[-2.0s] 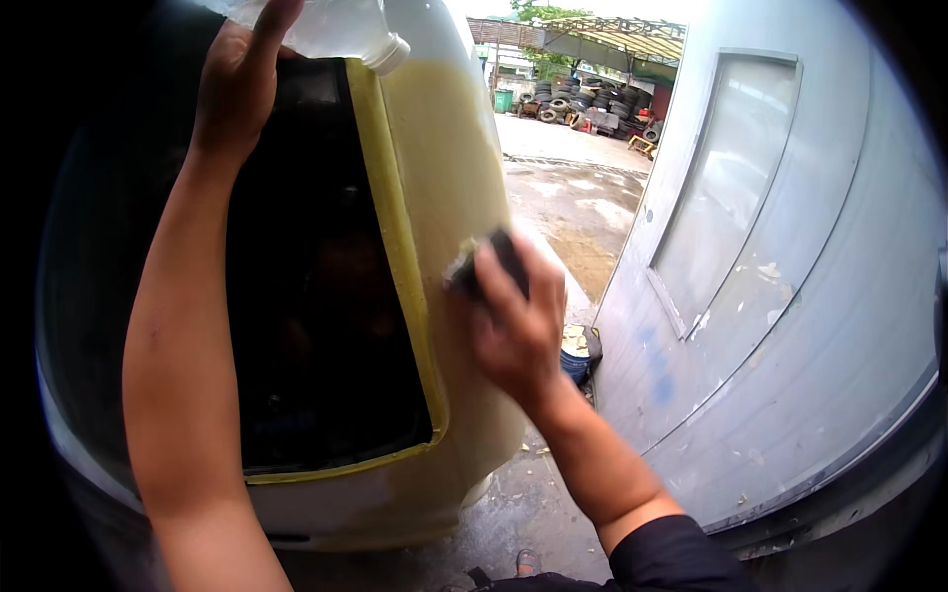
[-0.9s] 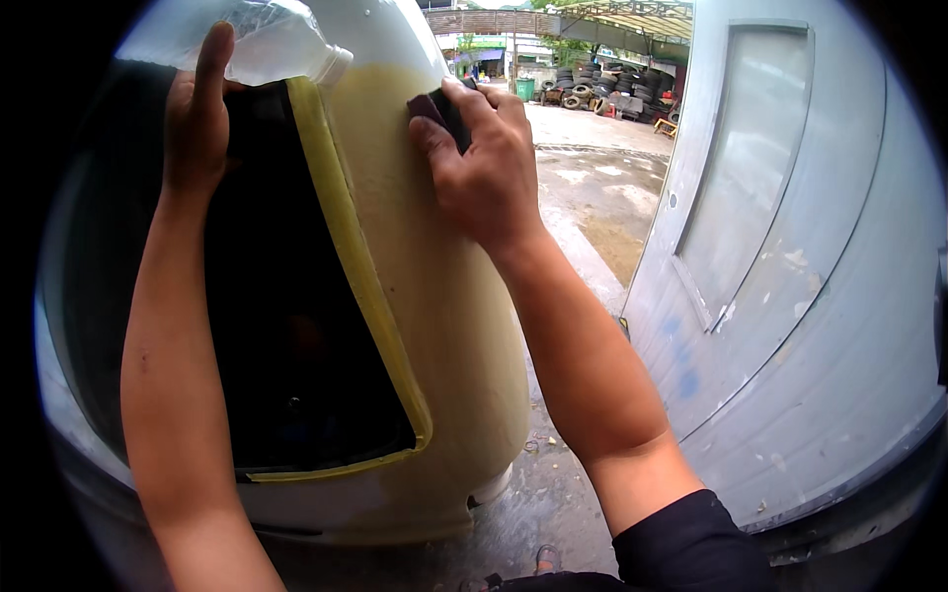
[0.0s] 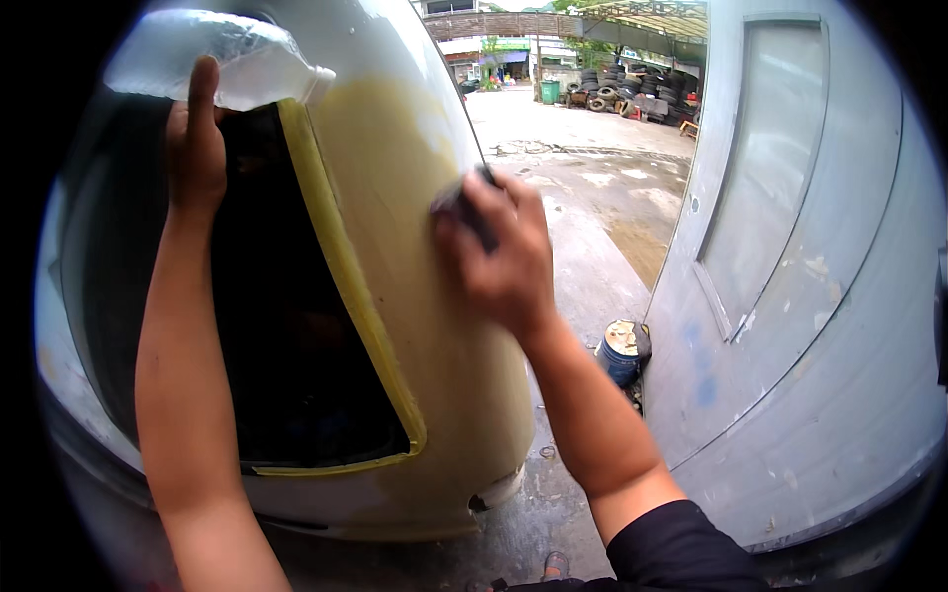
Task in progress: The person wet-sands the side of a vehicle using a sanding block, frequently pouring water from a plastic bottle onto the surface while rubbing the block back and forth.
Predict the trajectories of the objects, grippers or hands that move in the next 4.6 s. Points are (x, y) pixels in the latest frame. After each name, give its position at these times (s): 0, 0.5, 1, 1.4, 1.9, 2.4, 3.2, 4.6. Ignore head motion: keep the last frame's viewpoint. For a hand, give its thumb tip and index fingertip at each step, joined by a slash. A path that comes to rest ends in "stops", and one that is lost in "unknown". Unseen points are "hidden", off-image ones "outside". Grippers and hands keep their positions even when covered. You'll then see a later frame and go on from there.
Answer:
clear plastic water bottle: (219, 62) (325, 9) outside outside (606, 50) (581, 169) (606, 255) (651, 499)
black and grey-green sanding block: (471, 210) (592, 263) (534, 141) (495, 14) (551, 119) (561, 307) (565, 352) (636, 541)
purple sandpaper sheet: (450, 210) (584, 266) (542, 151) (500, 70) (543, 182) (538, 355) (542, 410) (626, 548)
white bottle cap: (320, 83) (382, 105) hidden hidden hidden hidden hidden (579, 522)
left hand: (206, 61)/(229, 67) (341, 5)/(333, 6) (467, 60)/(432, 9) (408, 135)/(360, 66) (453, 246)/(438, 208) (507, 443)/(515, 404) (496, 393)/(455, 345) (471, 513)/(491, 484)
right hand: (453, 237)/(470, 183) (611, 217)/(547, 201) (564, 118)/(486, 46) (458, 30)/outside (539, 187)/(522, 62) (549, 382)/(539, 248) (552, 431)/(566, 288) (651, 545)/(645, 498)

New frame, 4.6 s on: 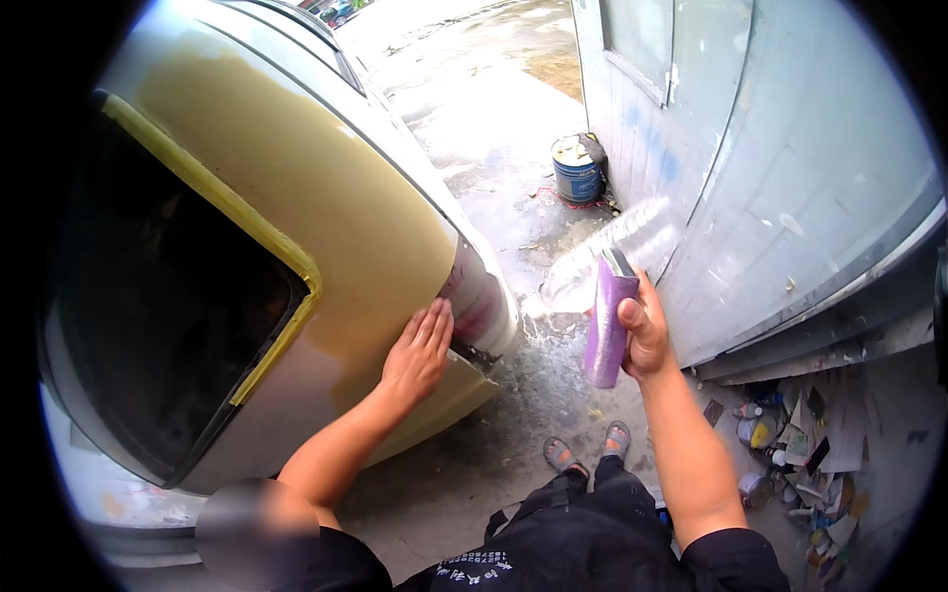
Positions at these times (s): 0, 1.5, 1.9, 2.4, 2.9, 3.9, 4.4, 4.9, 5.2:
clear plastic water bottle: (607, 252) (611, 410) (633, 430) (654, 503) (654, 543) (620, 491) stops
black and grey-green sanding block: (615, 311) (639, 499) (647, 531) (678, 574) (667, 577) (656, 556) stops
purple sandpaper sheet: (606, 323) (638, 497) (646, 529) (676, 573) (656, 586) (659, 553) stops
white bottle cap: (533, 306) (636, 366) (655, 423) (660, 521) (661, 537) (661, 560) stops
left hand: (448, 355)/(450, 314) (620, 414)/(622, 381) (625, 457)/(646, 420) (637, 512)/(672, 495) (647, 553)/(666, 549) (619, 513)/(627, 493) (616, 507)/(616, 499) (618, 510)/(618, 503) (621, 513)/(619, 507)
right hand: (626, 305)/(608, 259) (662, 479)/(647, 467) (669, 518)/(658, 510) (701, 575)/(686, 548) (664, 578)/(669, 572) (650, 556)/(664, 554) stops

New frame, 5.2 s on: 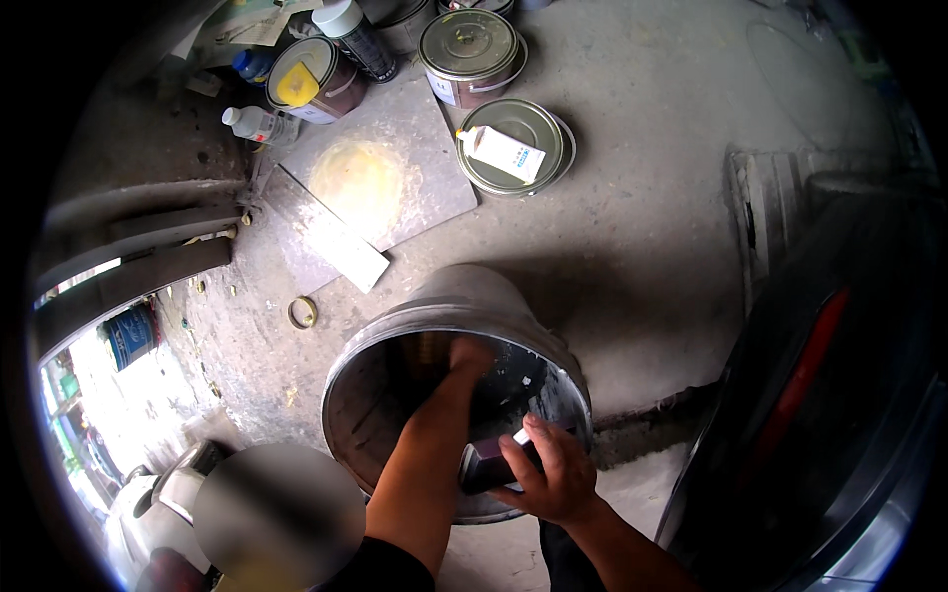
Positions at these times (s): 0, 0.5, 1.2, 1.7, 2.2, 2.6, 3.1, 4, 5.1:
clear plastic water bottle: (441, 351) (436, 346) (442, 342) (486, 358) (382, 579) outside outside outside hidden
black and grey-green sanding block: (490, 465) (482, 464) (484, 461) (494, 469) outside hidden hidden hidden hidden
purple sandpaper sheet: (487, 448) (477, 448) (480, 444) (495, 439) outside outside hidden hidden hidden
white bottle cap: (523, 435) (512, 433) (515, 431) (532, 425) outside hidden hidden hidden hidden
left hand: (486, 345)/(478, 339) (488, 339)/(478, 335) (498, 344)/(485, 331) (495, 379)/(473, 337) (396, 587)/(356, 561) outside outside outside unknown
right hand: (483, 484)/(499, 439) (479, 486)/(496, 438) (481, 484)/(499, 435) (481, 498)/(505, 441) outside unknown

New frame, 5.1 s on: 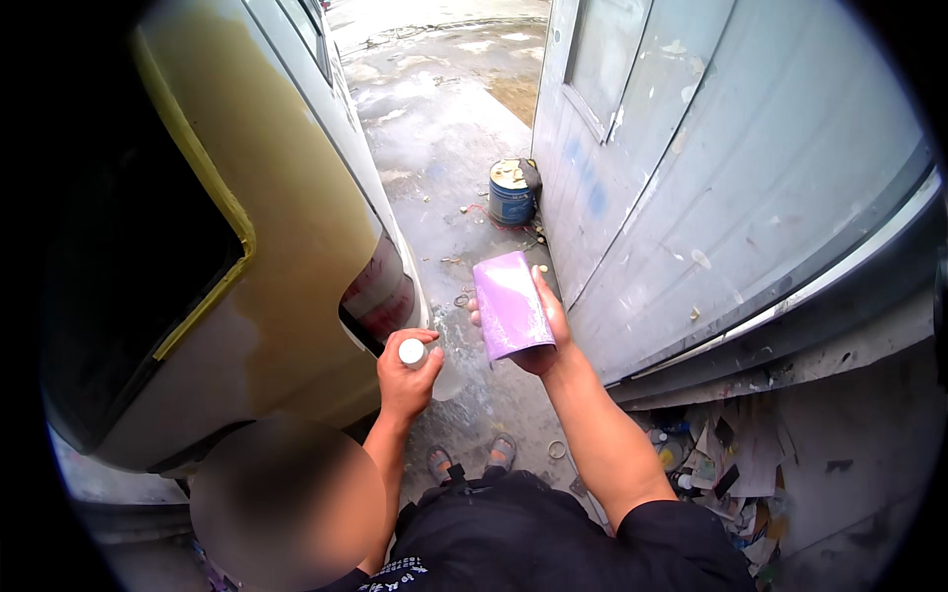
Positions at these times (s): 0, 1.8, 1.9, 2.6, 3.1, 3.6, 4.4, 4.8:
clear plastic water bottle: (432, 370) (417, 396) (417, 396) (396, 392) (405, 401) (407, 422) (425, 431) (418, 419)
black and grey-green sanding block: (514, 308) (555, 328) (556, 334) (494, 360) (499, 355) (505, 370) (455, 417) (513, 341)
purple sandpaper sheet: (511, 305) (425, 317) (422, 314) (464, 322) (466, 327) (451, 355) (446, 333) (429, 342)
white bottle cap: (412, 352) hidden hidden (390, 357) hidden hidden hidden hidden
left hand: (438, 350)/(428, 340) (384, 307)/(407, 323) (381, 305)/(405, 322) (428, 349)/(407, 307) (433, 353)/(440, 334) (433, 350)/(440, 358) (430, 349)/(447, 356) (418, 331)/(434, 335)
right hand: (538, 266)/(481, 274) (570, 335)/(530, 292) (566, 342)/(524, 300) (520, 379)/(497, 342) (527, 377)/(500, 346) (520, 385)/(486, 349) (482, 431)/(445, 398) (512, 374)/(495, 310)

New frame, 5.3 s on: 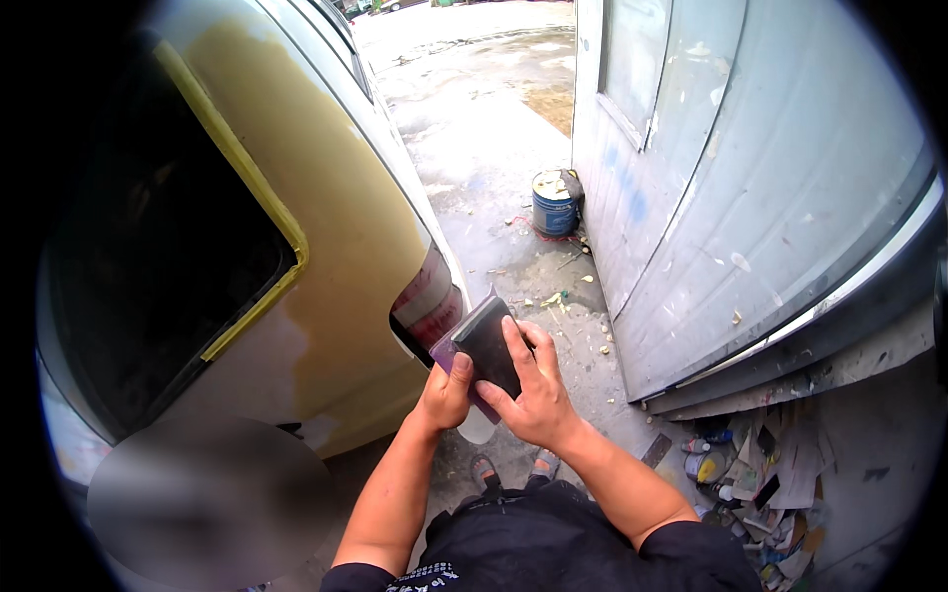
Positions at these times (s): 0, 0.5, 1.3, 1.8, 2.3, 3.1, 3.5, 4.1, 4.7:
clear plastic water bottle: (474, 420) (470, 419) (451, 418) (462, 400) (476, 379) (412, 231) (189, 197) (186, 236) (202, 218)
black and grey-green sanding block: (490, 346) (492, 345) (489, 356) (507, 338) (548, 376) (379, 213) (405, 327) (340, 288) (320, 311)
purple sandpaper sheet: (453, 355) (454, 359) (454, 355) (500, 314) (547, 379) (374, 277) (401, 333) (349, 261) (333, 291)
white bottle cap: hidden hidden hidden hidden hidden hidden (276, 223) (273, 253) (276, 260)
left hand: (464, 354)/(492, 325) (483, 363)/(494, 323) (486, 355)/(490, 340) (504, 358)/(504, 355) (479, 324)/(476, 298) (422, 279)/(402, 205) (241, 222)/(245, 177) (238, 283)/(249, 186) (238, 270)/(247, 180)
right hand: (483, 387)/(509, 319) (482, 384)/(504, 320) (507, 351)/(509, 322) (503, 361)/(495, 339) (556, 350)/(540, 347) (367, 321)/(427, 216) (386, 327)/(419, 282) (339, 305)/(322, 279) (324, 319)/(305, 294)

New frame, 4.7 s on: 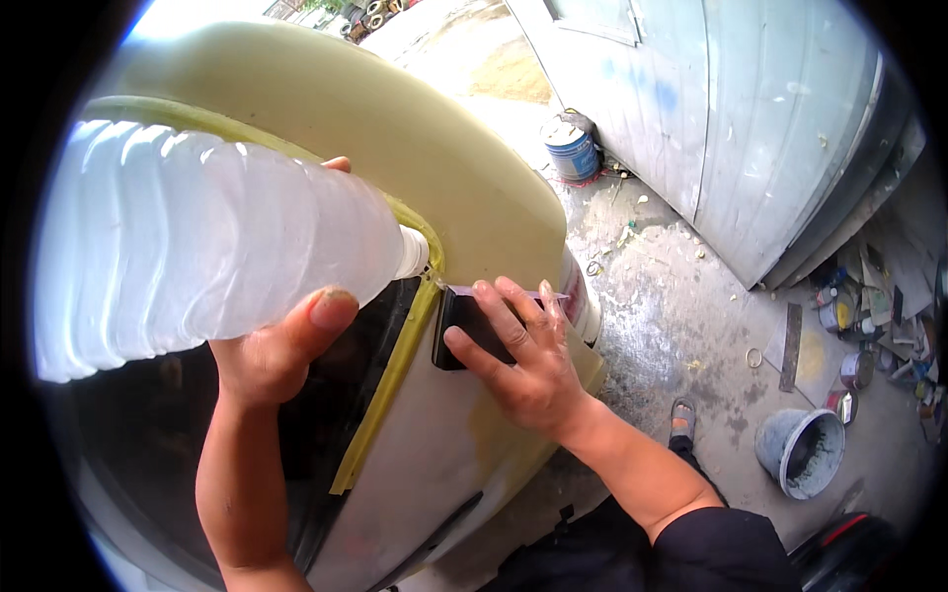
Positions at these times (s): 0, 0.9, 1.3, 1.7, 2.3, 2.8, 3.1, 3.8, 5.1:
clear plastic water bottle: (222, 244) (229, 287) (220, 275) (213, 299) (211, 298) (213, 280) (218, 292) stops
black and grey-green sanding block: (483, 329) (495, 235) (493, 229) (490, 243) (483, 205) (487, 189) (480, 174) (482, 202) (494, 319)
purple sandpaper sheet: (489, 292) (492, 198) (485, 187) (485, 204) (472, 172) (479, 171) (459, 154) (471, 166) (466, 315)
white bottle cap: (413, 252) (410, 222) (408, 216) (394, 194) (376, 186) (379, 181) (382, 191) (382, 207) (411, 215)
left hand: (347, 300)/(287, 156) (362, 301)/(296, 169) (345, 289)/(287, 165) (347, 288)/(278, 179) (329, 304)/(248, 197) (325, 313)/(242, 190) (341, 328)/(238, 192) (322, 316)/(249, 198) (356, 290)/(301, 182)
right hand: (490, 339)/(452, 316) (502, 285)/(461, 253) (499, 278)/(460, 247) (509, 280)/(462, 270) (497, 257)/(459, 245) (496, 245)/(458, 240) (494, 236)/(457, 231) (493, 255)/(455, 238) (487, 330)/(476, 290)

